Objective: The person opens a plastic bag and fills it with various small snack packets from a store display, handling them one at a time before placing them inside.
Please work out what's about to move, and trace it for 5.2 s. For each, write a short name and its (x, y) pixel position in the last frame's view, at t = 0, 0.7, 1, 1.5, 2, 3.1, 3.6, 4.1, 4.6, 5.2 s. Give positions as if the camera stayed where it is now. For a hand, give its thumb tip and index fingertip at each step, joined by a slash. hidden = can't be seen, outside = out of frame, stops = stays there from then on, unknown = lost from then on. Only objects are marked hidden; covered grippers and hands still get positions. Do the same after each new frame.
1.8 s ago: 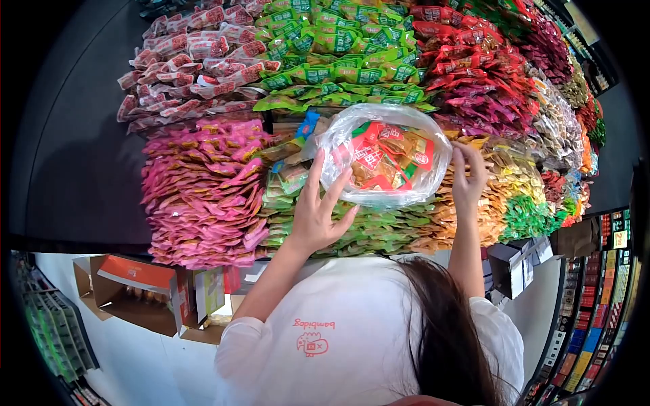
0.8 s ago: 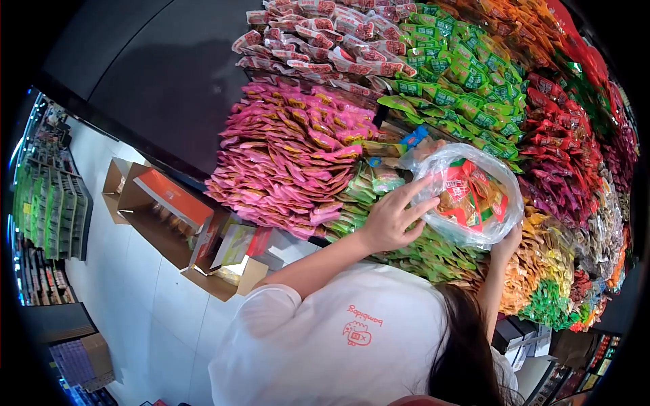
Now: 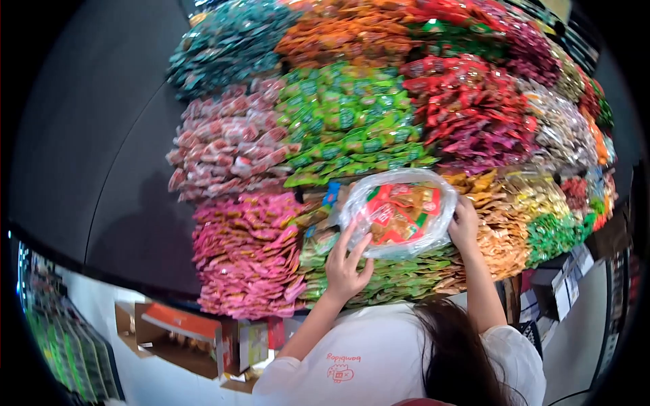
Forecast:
left hand: (368, 257)/(370, 235) (370, 257)/(369, 238) (370, 261)/(368, 237) (270, 241)/(269, 220) (270, 239)/(265, 225) (263, 240)/(265, 226) (263, 242)/(264, 229) (257, 238)/(261, 228) (262, 235)/(267, 226) (243, 239)/(250, 227)

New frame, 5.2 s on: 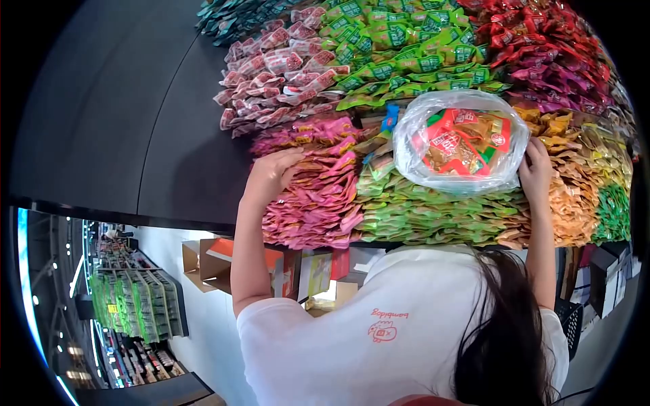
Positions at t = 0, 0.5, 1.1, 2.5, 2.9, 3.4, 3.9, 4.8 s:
bunch of pink snack packets: (292, 155) (282, 141) (399, 212) (382, 214) (381, 214) (385, 215) (385, 218) (382, 224)
pink snack packet: hidden hidden hidden (352, 223) (347, 224) (346, 222) (347, 224) (363, 241)
left hand: (295, 168)/(302, 155) (282, 150)/(279, 138) (384, 213)/(393, 197) (375, 209)/(377, 197) (370, 209)/(376, 199) (363, 219)/(379, 208) (367, 220)/(373, 208) (359, 229)/(354, 203)
right hand: (522, 151)/(522, 143) (522, 151)/(522, 143) (411, 225)/(399, 168) (403, 206)/(401, 211) (401, 205)/(402, 209) (397, 204)/(396, 193) (394, 207)/(393, 199) (385, 224)/(377, 209)

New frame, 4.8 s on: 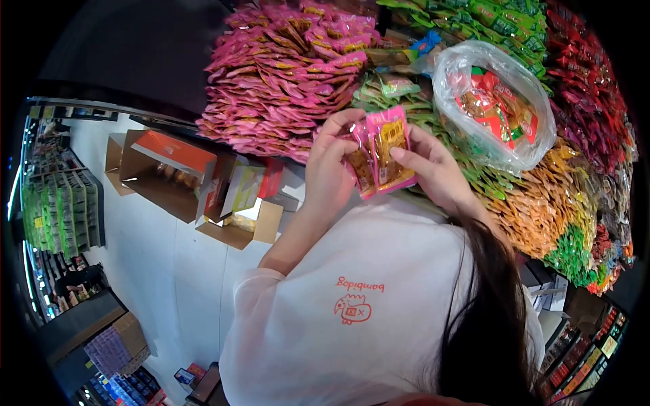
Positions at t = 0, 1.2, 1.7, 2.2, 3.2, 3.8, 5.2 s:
clear plastic bag of snacks: (494, 106) (494, 106) (494, 106) (494, 106) (484, 107) (547, 144) (546, 190)
bunch of pink snack packets: (386, 150) (403, 137) (399, 116) (293, 45) hidden hidden hidden
pink snack packet: (355, 162) (314, 41) (316, 37) hidden hidden hidden hidden
left hand: (353, 146)/(357, 111) (293, 37)/(289, 39) (307, 67)/(310, 60) (303, 74)/(307, 64) (445, 97)/(417, 43) (524, 149)/(531, 95) (447, 183)/(464, 161)
right hand: (393, 151)/(381, 130) (419, 143)/(410, 122) (416, 122)/(410, 87) (307, 55)/(300, 31) (523, 123)/(532, 116) (571, 149)/(574, 137) (478, 142)/(479, 121)

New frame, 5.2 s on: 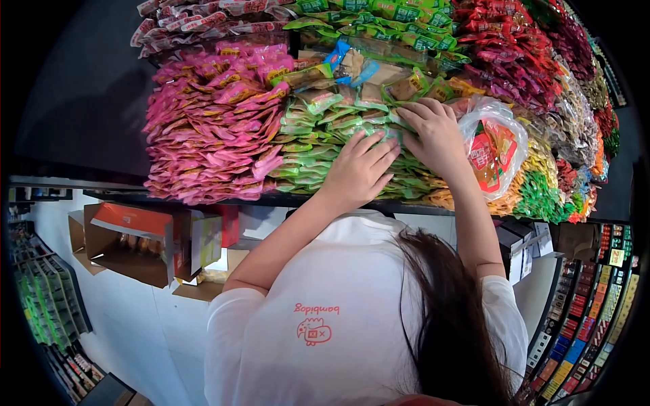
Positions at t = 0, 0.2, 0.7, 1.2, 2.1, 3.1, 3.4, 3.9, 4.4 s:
green tofu snack packet: hidden (411, 92) (406, 116) (354, 155) (357, 166) (341, 177) (337, 178) (325, 189) (319, 189)
green tofu snack packet: hidden hidden hidden hidden (389, 166) (372, 177) (367, 178) (348, 191) (322, 188)
left hand: (389, 176)/(399, 150) (389, 178)/(398, 152) (383, 153)/(371, 114) (355, 161)/(359, 147) (364, 177)/(370, 155) (367, 216)/(363, 169) (364, 217)/(358, 167) (362, 217)/(359, 169) (347, 210)/(336, 154)
right hand: (407, 129)/(402, 109) (409, 114)/(407, 100) (416, 104)/(415, 94) (408, 137)/(400, 121) (387, 143)/(383, 135) (373, 151)/(379, 149) (366, 150)/(373, 149) (352, 173)/(359, 167) (407, 133)/(403, 125)

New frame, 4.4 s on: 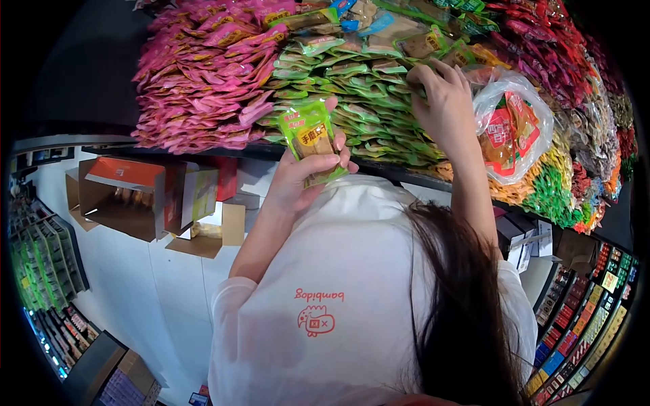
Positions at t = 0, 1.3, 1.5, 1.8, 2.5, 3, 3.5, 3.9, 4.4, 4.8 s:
clear plastic bag of snacks: (511, 127) (511, 127) (511, 127) (511, 127) (505, 127) (534, 128) (510, 118) (503, 117) (521, 76) (540, 105)
green tofu snack packet: (309, 140) (509, 202) (506, 197) (513, 194) (543, 118) (525, 103) (504, 90) (494, 91) (488, 39) (519, 73)
green tofu snack packet: (313, 140) (511, 202) (514, 202) (509, 205) (539, 129) (522, 113) (504, 97) (502, 103) (494, 50) (527, 84)
left hand: (335, 165)/(331, 103) (530, 217)/(521, 186) (524, 222)/(521, 182) (524, 226)/(520, 152) (490, 128)/(497, 107) (527, 99)/(536, 64) (501, 99)/(490, 53) (496, 110)/(481, 96) (488, 17)/(479, 8) (445, 26)/(444, 2)
right hand: (419, 90)/(414, 80) (534, 189)/(536, 188) (541, 198)/(540, 187) (522, 221)/(527, 184) (550, 144)/(555, 117) (525, 118)/(528, 101) (536, 122)/(548, 105) (530, 128)/(534, 105) (540, 63)/(532, 50) (542, 90)/(544, 80)

